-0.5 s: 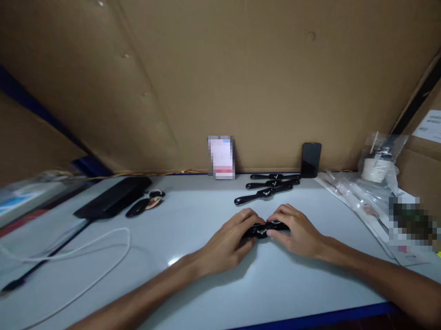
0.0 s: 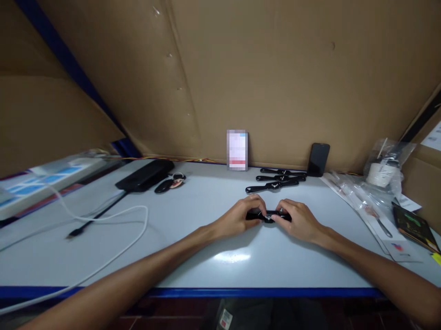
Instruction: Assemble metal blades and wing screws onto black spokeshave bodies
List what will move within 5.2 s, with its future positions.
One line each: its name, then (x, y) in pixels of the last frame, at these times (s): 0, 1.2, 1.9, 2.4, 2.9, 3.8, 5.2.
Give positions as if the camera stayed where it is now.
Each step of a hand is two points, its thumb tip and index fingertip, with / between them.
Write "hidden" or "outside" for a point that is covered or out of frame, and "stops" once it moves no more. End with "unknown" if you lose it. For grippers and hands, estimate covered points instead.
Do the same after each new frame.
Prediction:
left hand: (258, 219)/(265, 218) (256, 209)/(268, 208) (262, 210)/(273, 210) (261, 208)/(272, 212) (262, 209)/(271, 212) stops
right hand: (273, 216)/(277, 216) (270, 215)/(273, 217) (272, 214)/(271, 219) (268, 218)/(274, 213) (266, 213)/(277, 216) (277, 213)/(271, 216) (281, 216)/(266, 216)

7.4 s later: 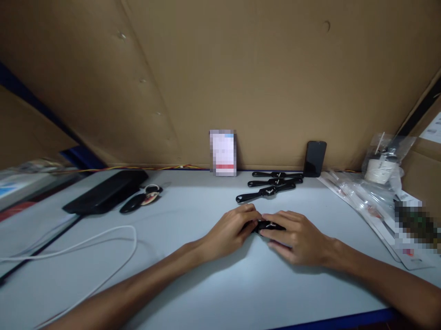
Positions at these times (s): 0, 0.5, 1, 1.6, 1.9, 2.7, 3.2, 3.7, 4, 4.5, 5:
black spokeshave body: (267, 226) (265, 230) (272, 228) (265, 239) (221, 236) (207, 206) stops
black spokeshave body: (268, 192) (268, 192) (268, 192) (269, 192) (271, 193) (277, 207) (276, 213) stops
black cap plate: (268, 225) (264, 223) hidden hidden hidden (211, 192) stops
silver wing screw: (271, 225) hidden hidden (175, 205) stops
flat metal blade: hidden (267, 233) (272, 230) hidden hidden (208, 208) stops
left hand: (257, 219)/(264, 226) (256, 217)/(266, 221) (268, 235)/(280, 208) (270, 251)/(279, 223) (220, 244)/(235, 218) (260, 218)/(273, 200) (252, 224)/(276, 207) (250, 227)/(277, 209) (249, 227)/(275, 208) (253, 224)/(275, 209) (253, 223)/(274, 209)
right hand: (269, 240)/(258, 238) (274, 225)/(269, 231) (285, 207)/(274, 203) (283, 201)/(272, 192) (285, 203)/(273, 195) (282, 207)/(273, 209) (276, 217)/(275, 213) (280, 213)/(276, 214) (285, 212)/(278, 219) (288, 212)/(273, 215) (289, 213)/(273, 216)

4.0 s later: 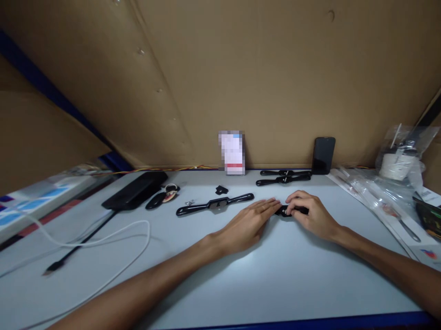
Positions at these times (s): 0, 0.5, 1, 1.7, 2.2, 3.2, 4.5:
flat metal blade: (218, 205) (218, 205) (218, 205) (207, 194) (201, 187) stops
left hand: (258, 223)/(284, 206) (262, 220)/(283, 206) (262, 220)/(282, 206) (214, 208)/(220, 212) (199, 189)/(202, 191) (269, 215)/(283, 212) (268, 216)/(281, 214)
right hand: (294, 209)/(286, 216) (296, 209)/(281, 212) (297, 210)/(281, 213) (292, 207)/(281, 208) (292, 208)/(280, 209) (282, 210)/(289, 209) (301, 212)/(300, 214)

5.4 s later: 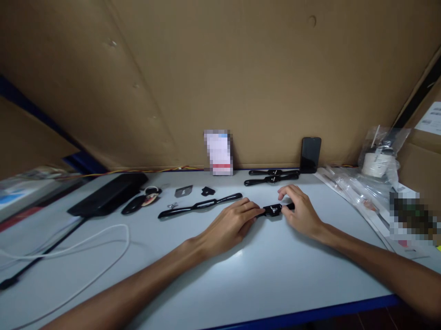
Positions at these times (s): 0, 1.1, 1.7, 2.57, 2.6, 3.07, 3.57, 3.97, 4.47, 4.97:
black spokeshave body: (204, 204) (204, 204) (204, 204) (204, 204) (204, 204) (204, 204) (198, 204) (272, 178) (269, 209) (266, 213)
black spokeshave body: (273, 210) (273, 210) (270, 212) (261, 202) (260, 204) (260, 206) (259, 204) (219, 204) (202, 195) (194, 200)
black cap plate: (273, 209) (273, 209) (272, 211) (270, 233) (270, 233) (270, 233) (241, 232) (217, 231) (199, 230) (199, 230)
silver wing screw: (274, 209) (274, 209) (274, 211) (179, 243) stops
flat metal blade: hidden hidden hidden (262, 218) (188, 226) stops
left hand: (255, 216)/(269, 213) (253, 216)/(267, 213) (253, 218)/(268, 207) (246, 208)/(259, 195) (247, 208)/(259, 194) (271, 237)/(279, 223) (268, 238)/(276, 210) (211, 227)/(238, 219) (192, 206)/(196, 213) (251, 216)/(259, 213)
right hand: (288, 206)/(282, 202) (283, 209)/(271, 188) (270, 212)/(268, 210) (274, 217)/(263, 217) (277, 211)/(265, 212) (258, 198)/(253, 202) (206, 206)/(199, 210) (278, 183)/(270, 182) (280, 216)/(272, 216) (267, 228)/(266, 216)

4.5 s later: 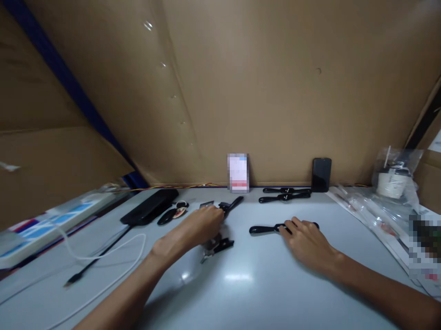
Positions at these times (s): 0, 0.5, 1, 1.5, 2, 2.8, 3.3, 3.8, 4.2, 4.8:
black spokeshave body: (283, 227) (279, 231) (284, 240) (283, 240) (265, 233) (216, 224) stops
black spokeshave body: (285, 197) (285, 197) (285, 197) (285, 197) (285, 197) (299, 209) (281, 229) stops
left hand: (214, 221)/(216, 228) (266, 233)/(273, 231) (266, 245)/(273, 246) (270, 248)/(286, 243) (268, 239)/(262, 245) (254, 217)/(249, 225) (267, 238)/(272, 238) (260, 226)/(267, 224) (267, 243)/(280, 236) (265, 242)/(282, 239)
right hand: (293, 235)/(285, 236) (280, 247)/(279, 235) (293, 216)/(291, 223) (298, 212)/(294, 215) (306, 203)/(302, 200) (307, 212)/(303, 208) (287, 232)/(284, 223) (283, 231)/(288, 231) (285, 228)/(291, 231) (291, 230)/(293, 232)

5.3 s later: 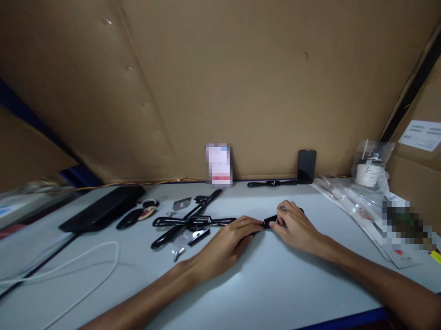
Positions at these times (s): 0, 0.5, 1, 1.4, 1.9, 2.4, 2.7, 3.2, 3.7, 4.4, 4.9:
black spokeshave body: (271, 222) (271, 223) (268, 224) (268, 224) (269, 226) (266, 226) (263, 226) (267, 225) (261, 224) (261, 218) (260, 218)
black cap plate: hidden hidden (267, 223) (268, 225) (269, 225) (267, 225) (263, 226) (258, 247) (248, 243) (248, 243) hidden
flat metal blade: hidden hidden hidden hidden hidden hidden hidden (267, 226) (264, 229) (261, 239) hidden
left hand: (252, 235)/(268, 232) (252, 236)/(269, 231) (240, 234)/(267, 221) (246, 231)/(266, 225) (247, 231)/(265, 224) (246, 232)/(264, 225) (245, 232)/(263, 224) (247, 229)/(260, 223) (245, 228)/(260, 221) (249, 227)/(262, 214) (261, 246)/(274, 228)
right hand: (273, 222)/(281, 227) (278, 222)/(278, 228) (279, 219)/(277, 218) (278, 226)/(281, 230) (280, 234)/(266, 197) (271, 233)/(260, 211) (271, 229)/(264, 232) (261, 253)/(262, 259) (270, 230)/(265, 233) (274, 221)/(269, 222) (274, 190)/(269, 182)

